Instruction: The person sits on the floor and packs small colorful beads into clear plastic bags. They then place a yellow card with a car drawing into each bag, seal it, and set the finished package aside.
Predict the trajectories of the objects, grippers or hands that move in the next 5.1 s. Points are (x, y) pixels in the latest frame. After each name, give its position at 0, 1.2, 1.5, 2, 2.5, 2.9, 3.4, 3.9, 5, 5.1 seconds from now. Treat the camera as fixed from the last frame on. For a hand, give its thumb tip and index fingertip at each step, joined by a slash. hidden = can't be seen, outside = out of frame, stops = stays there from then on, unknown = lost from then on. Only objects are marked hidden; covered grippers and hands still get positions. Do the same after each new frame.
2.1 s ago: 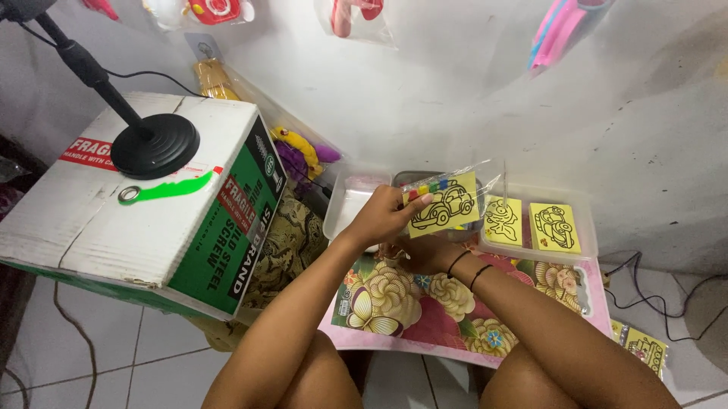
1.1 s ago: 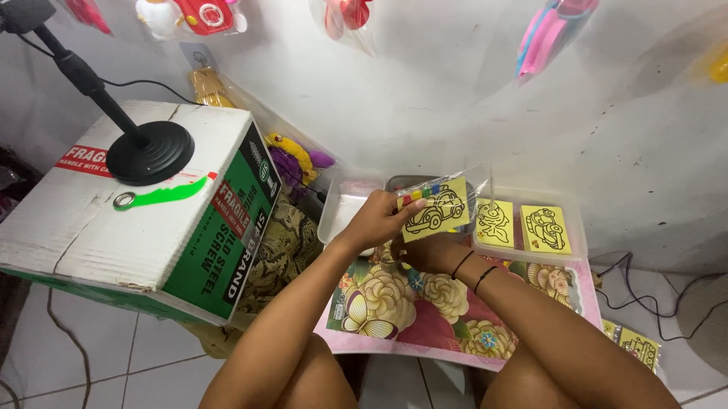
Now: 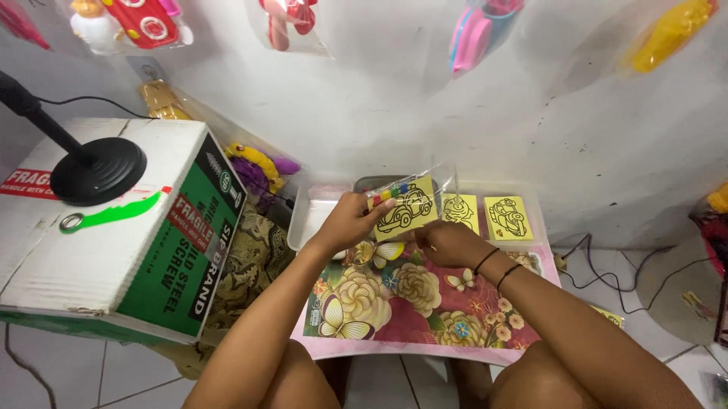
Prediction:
clear bag packed with yellow car card and beads: (406, 208) (426, 210) (417, 210) (400, 211) (384, 212) (381, 211) (383, 213) (392, 212) (409, 211) (409, 210)
left hand: (395, 205)/(363, 231) (419, 204)/(381, 227) (407, 205)/(373, 228) (387, 207)/(356, 232) (373, 209)/(340, 232) (371, 208)/(338, 232) (373, 209)/(342, 232) (380, 208)/(350, 232) (399, 203)/(367, 232) (398, 203)/(368, 230)
right hand: (427, 248)/(426, 246) (451, 259)/(449, 259) (446, 261)/(443, 262) (422, 259)/(417, 262) (410, 262)/(409, 258) (407, 261)/(410, 256) (406, 260)/(411, 258) (420, 265)/(418, 265) (467, 210)/(466, 204) (478, 203)/(472, 199)

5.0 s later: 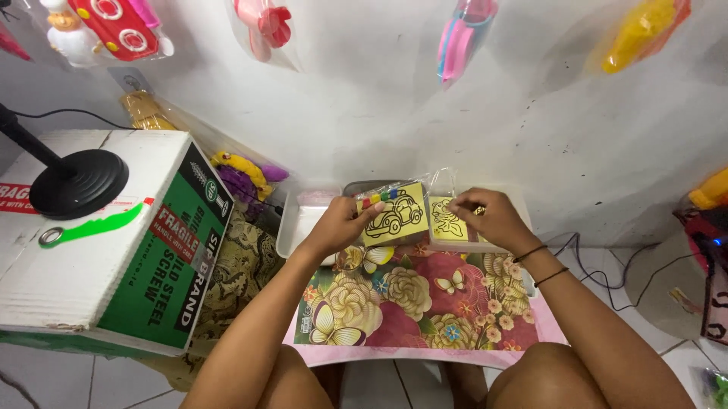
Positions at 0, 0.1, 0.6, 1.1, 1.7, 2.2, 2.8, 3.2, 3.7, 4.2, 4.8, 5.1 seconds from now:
clear bag packed with yellow car card and beads: (396, 214) (396, 213) (394, 212) (402, 217) (406, 223) (406, 218) (400, 210) (399, 209) (398, 206) (390, 194) (398, 196) (413, 202)
left hand: (385, 206)/(354, 236) (384, 206)/(355, 234) (382, 201)/(360, 228) (384, 207)/(369, 229) (394, 204)/(383, 231) (401, 233)/(403, 233) (394, 226)/(394, 220) (397, 224)/(394, 217) (393, 221)/(396, 217) (387, 208)/(390, 211) (397, 210)/(401, 219) (412, 230)/(408, 236)
right hand: (453, 211)/(452, 205) (463, 204)/(458, 200) (461, 202)/(460, 193) (447, 210)/(444, 198) (428, 231)/(421, 224) (428, 229)/(423, 219) (437, 216)/(432, 206) (431, 214)/(425, 218) (472, 175)/(421, 210) (463, 181)/(462, 197) (430, 199)/(432, 162) (444, 197)/(444, 161)

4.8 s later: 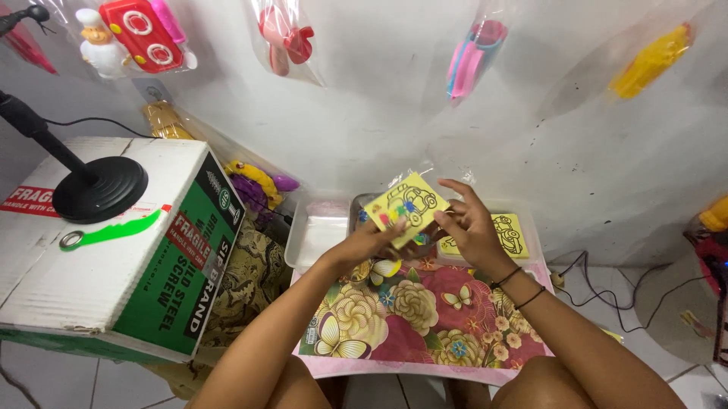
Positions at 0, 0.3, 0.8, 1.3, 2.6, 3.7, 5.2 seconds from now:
clear bag packed with yellow car card and beads: (406, 209) (421, 215) (421, 237) (418, 237) (414, 236) (428, 236) outside
left hand: (404, 223)/(408, 232) (420, 243)/(414, 249) (406, 242)/(405, 234) (406, 240)/(400, 237) (390, 221)/(391, 212) (403, 236)/(398, 239) (372, 254)/(368, 251)
right hand: (437, 213)/(441, 177) (452, 211)/(452, 177) (447, 221)/(436, 193) (442, 222)/(431, 194) (443, 228)/(432, 214) (453, 228)/(451, 228) outside

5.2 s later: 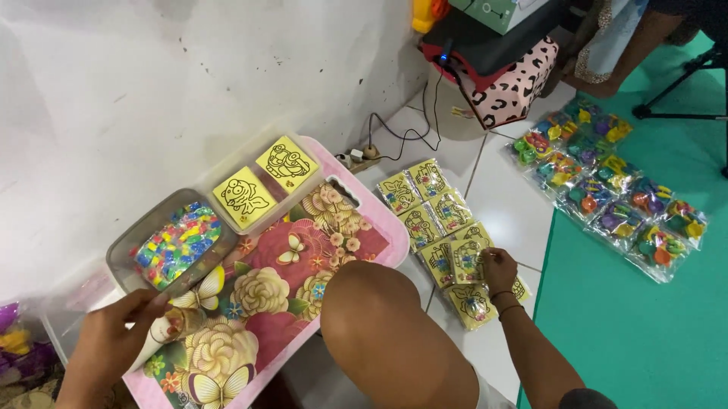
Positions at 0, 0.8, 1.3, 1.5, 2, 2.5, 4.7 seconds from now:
clear bag packed with yellow car card and beads: (469, 261) (422, 222) (419, 219) (419, 219) (419, 219) (421, 220) hidden
left hand: (161, 305)/(160, 303) (156, 315)/(158, 316) (161, 319)/(162, 316) (158, 324)/(158, 321) (151, 336)/(151, 332) (150, 348)/(150, 344) (141, 336)/(139, 311)
right hand: (485, 252)/(485, 252) (429, 213)/(431, 215) (409, 229)/(412, 207) (407, 229)/(411, 212) (402, 226)/(411, 215) (406, 229)/(416, 215) (241, 284)/(238, 266)

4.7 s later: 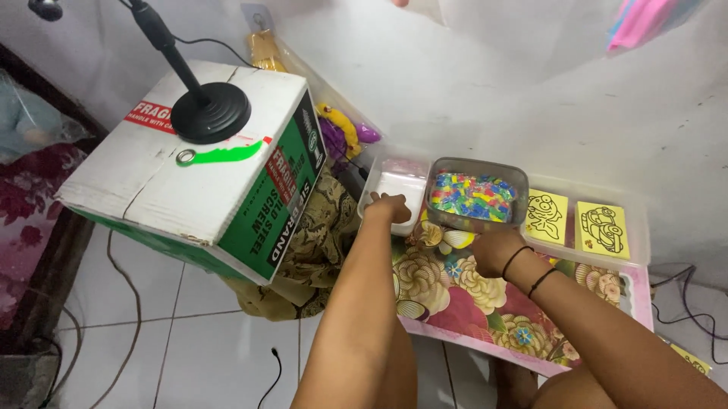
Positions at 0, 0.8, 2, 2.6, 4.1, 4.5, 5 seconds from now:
empty clear plastic bag: hidden (394, 189) (506, 215) (497, 217) (494, 214) (505, 219) (485, 217)
left hand: (376, 209)/(387, 195) (402, 210)/(396, 203) (470, 243)/(477, 236) (482, 232)/(481, 189) (479, 214)/(474, 217) (488, 233)/(495, 221) (478, 225)/(480, 221)
right hand: (482, 263)/(488, 249) (477, 262)/(485, 248) (534, 215)/(541, 211) (531, 226)/(527, 226) (530, 211)/(520, 202) (546, 204)/(513, 206) (559, 232)/(558, 220)

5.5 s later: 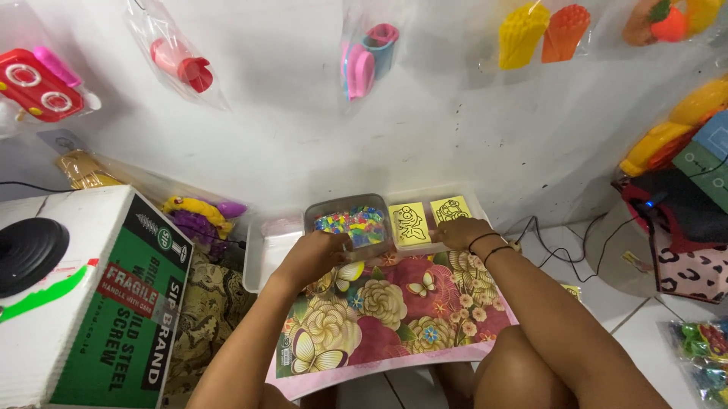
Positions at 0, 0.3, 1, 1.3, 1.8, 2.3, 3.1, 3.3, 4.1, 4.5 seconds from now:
empty clear plastic bag: (351, 247) (349, 251) (341, 256) (338, 259) (338, 261) (342, 263) (345, 251) (348, 247) (349, 239) (349, 239)
yellow card with car drawing: (453, 214) (455, 214) (452, 220) (450, 220) (405, 217) (395, 232) (390, 245) stops
left hand: (345, 256)/(348, 249) (342, 258)/(344, 250) (339, 261)/(338, 253) (337, 261)/(336, 252) (333, 262)/(333, 256) (331, 254)/(332, 253) (341, 237)/(318, 255) (340, 234)/(318, 251) (343, 231)/(324, 249) (348, 227)/(326, 248)
right hand: (436, 235)/(440, 238) (452, 228)/(447, 219) (457, 221)/(458, 205) (453, 205)/(449, 186) (413, 209)/(404, 212) (408, 223)/(391, 202) (400, 231)/(389, 224) (404, 228)/(394, 218) (402, 229)/(394, 222) (400, 231)/(392, 227)

